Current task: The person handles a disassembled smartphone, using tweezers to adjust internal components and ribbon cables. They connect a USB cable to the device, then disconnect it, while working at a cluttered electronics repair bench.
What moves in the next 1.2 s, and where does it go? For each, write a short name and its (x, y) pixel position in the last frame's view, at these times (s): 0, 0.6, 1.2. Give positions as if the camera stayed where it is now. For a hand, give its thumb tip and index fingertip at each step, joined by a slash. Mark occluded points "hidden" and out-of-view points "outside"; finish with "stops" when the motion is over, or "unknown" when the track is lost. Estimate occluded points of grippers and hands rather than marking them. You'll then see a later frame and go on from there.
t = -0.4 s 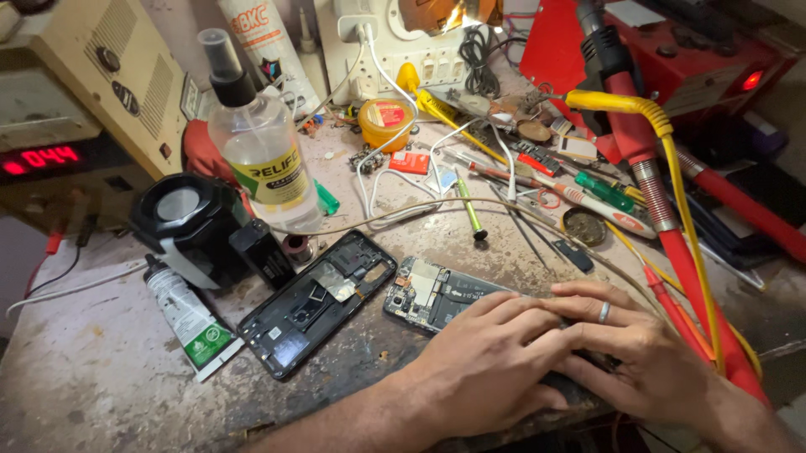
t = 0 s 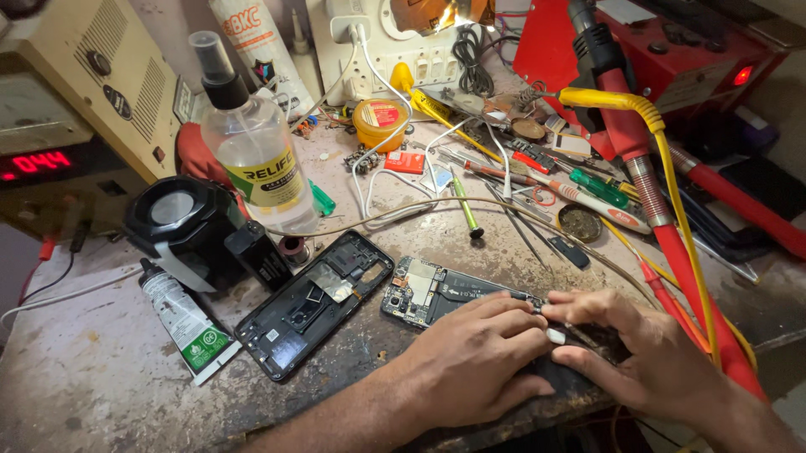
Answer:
left hand: (553, 397)/(539, 352) (536, 388)/(540, 349) (541, 396)/(536, 350)
right hand: (559, 354)/(564, 310) (578, 333)/(585, 311) (536, 311)/(528, 294)

